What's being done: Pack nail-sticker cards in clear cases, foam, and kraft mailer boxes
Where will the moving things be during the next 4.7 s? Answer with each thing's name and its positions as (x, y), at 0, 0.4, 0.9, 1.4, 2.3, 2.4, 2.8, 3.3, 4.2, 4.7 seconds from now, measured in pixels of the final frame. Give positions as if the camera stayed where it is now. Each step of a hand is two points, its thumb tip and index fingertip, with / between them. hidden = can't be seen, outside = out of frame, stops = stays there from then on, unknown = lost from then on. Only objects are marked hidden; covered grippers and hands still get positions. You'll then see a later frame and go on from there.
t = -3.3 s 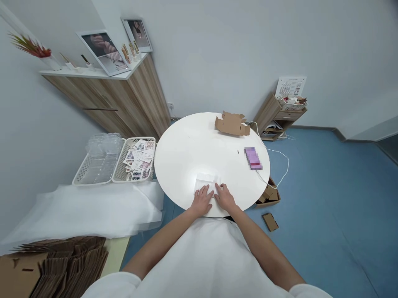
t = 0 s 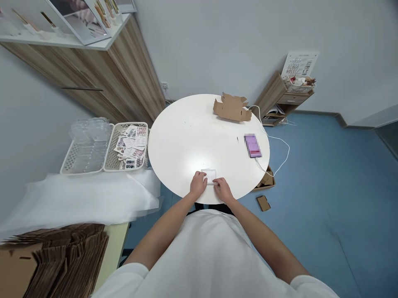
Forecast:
white foam-wrapped case: (208, 176) (208, 176) (209, 176) (186, 166) (160, 149) stops
kraft cardboard mailer box: (16, 269) (16, 269) (16, 269) (16, 269) (16, 269) (16, 269) (16, 269) (16, 269) outside outside
left hand: (205, 180)/(207, 176) (203, 185)/(197, 180) (204, 181)/(200, 180) (183, 172)/(180, 170) (164, 161)/(156, 154) (164, 162)/(156, 154) (163, 165)/(150, 157) (153, 204)/(150, 199) outside outside
right hand: (216, 187)/(212, 182) (223, 186)/(221, 183) (217, 184)/(215, 177) (193, 172)/(193, 165) (162, 155)/(168, 148) (161, 155)/(168, 148) (166, 162)/(173, 154) (159, 194)/(159, 186) (18, 258)/(20, 252) outside

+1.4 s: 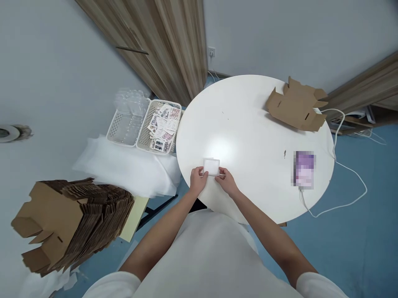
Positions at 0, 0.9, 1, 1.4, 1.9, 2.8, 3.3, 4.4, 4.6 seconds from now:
white foam-wrapped case: (211, 166) (190, 139) stops
kraft cardboard mailer box: (47, 222) (47, 222) (47, 222) (47, 222) (47, 222) (8, 254) outside (12, 253) (31, 252)
left hand: (207, 172)/(204, 169) (190, 154)/(184, 144) (190, 155)/(184, 144) (188, 159)/(177, 145) (170, 197)/(169, 189) (76, 241)/(74, 235) (57, 245)/(69, 237) (83, 250)/(80, 239) (98, 239)/(47, 246)
right hand: (217, 178)/(219, 168) (189, 149)/(197, 140) (189, 148)/(197, 140) (192, 158)/(201, 148) (177, 190)/(179, 180) (74, 203)/(75, 199) (49, 230)/(52, 218) (84, 212)/(104, 206) (113, 213)/(130, 209)

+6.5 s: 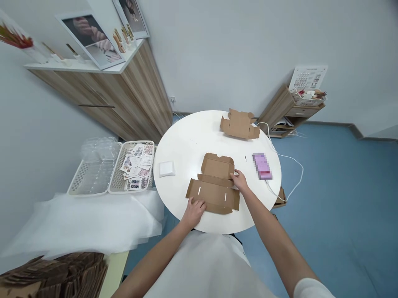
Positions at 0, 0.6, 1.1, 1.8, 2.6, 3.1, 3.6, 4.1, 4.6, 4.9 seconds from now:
kraft cardboard mailer box: (215, 185) (214, 189) (211, 190) (209, 191) (208, 193) (209, 195) (209, 194) (211, 194) (216, 192) (219, 187)
right hand: (232, 174)/(234, 170) (231, 187)/(232, 178) (217, 214)/(217, 191) (213, 216)/(213, 192) (214, 222)/(212, 195) (224, 211)/(234, 194) (232, 210)/(228, 200) (224, 207)/(228, 202) (230, 207)/(230, 203) (232, 204)/(235, 198)

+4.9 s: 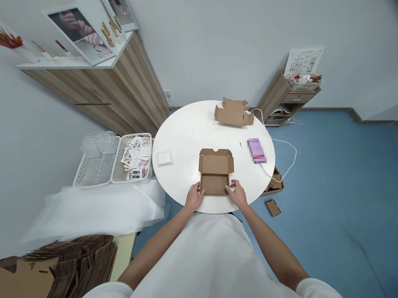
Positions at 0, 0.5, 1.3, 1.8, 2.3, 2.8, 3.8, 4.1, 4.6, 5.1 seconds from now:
white foam-wrapped case: (165, 158) (165, 158) (165, 158) (165, 158) (167, 161) (189, 171) (222, 172) stops
kraft cardboard mailer box: (215, 173) (221, 164) (222, 162) (222, 162) (222, 162) (222, 162) (222, 162) (222, 162) (222, 162) (220, 158)
left hand: (203, 191)/(200, 183) (208, 181)/(207, 173) (199, 180)/(197, 176) (164, 166)/(156, 164) (164, 165)/(163, 162) (185, 176)/(183, 172) (218, 180)/(216, 172) (214, 174)/(211, 164) (207, 157)/(204, 154) (208, 156)/(205, 151)
right hand: (228, 187)/(231, 182) (236, 178)/(234, 175) (243, 178)/(248, 173) (178, 163)/(180, 162) (174, 163)/(175, 161) (197, 175)/(198, 171) (228, 180)/(225, 177) (231, 175)/(228, 169) (237, 155)/(234, 158) (234, 153)/(231, 149)

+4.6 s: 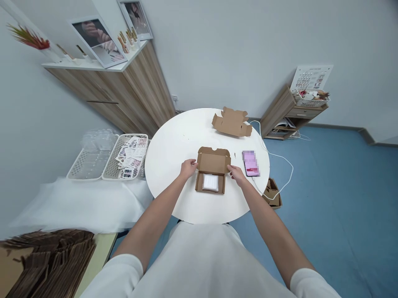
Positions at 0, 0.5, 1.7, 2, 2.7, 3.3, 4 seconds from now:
kraft cardboard mailer box: (212, 171) (211, 167) (210, 187) (208, 185) (204, 184) (199, 189) (198, 186)
left hand: (197, 164)/(196, 161) (198, 163)/(197, 158) (190, 182)/(196, 180) (200, 188)/(198, 181) (189, 193)/(191, 181) (187, 191)/(188, 189) (184, 183)/(186, 177)
right hand: (228, 166)/(226, 168) (225, 163)/(223, 159) (231, 190)/(225, 180) (223, 190)/(223, 181) (217, 196)/(218, 186) (211, 195)/(213, 187) (213, 186)/(211, 193)

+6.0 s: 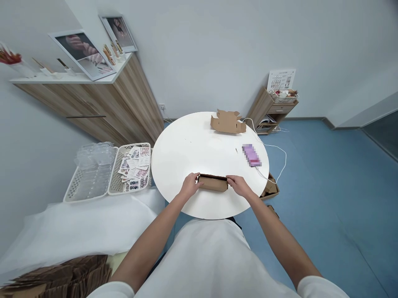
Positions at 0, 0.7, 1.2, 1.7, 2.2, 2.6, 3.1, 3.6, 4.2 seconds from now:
kraft cardboard mailer box: (213, 183) (213, 185) (215, 185) (215, 190) (218, 188) (266, 187) (310, 185) (299, 163) hidden
left hand: (202, 183)/(202, 176) (200, 183)/(200, 179) (202, 195)/(203, 186) (207, 196)/(201, 189) (211, 194)/(206, 187) (259, 192)/(252, 184) (308, 191)/(296, 183) (293, 192)/(287, 186) (221, 204)/(217, 198)
right hand: (229, 180)/(225, 181) (228, 185)/(228, 178) (228, 196)/(228, 189) (229, 194)/(233, 188) (229, 194)/(231, 185) (277, 196)/(277, 192) (318, 197)/(321, 193) (307, 195)/(302, 190) (240, 193)/(236, 190)

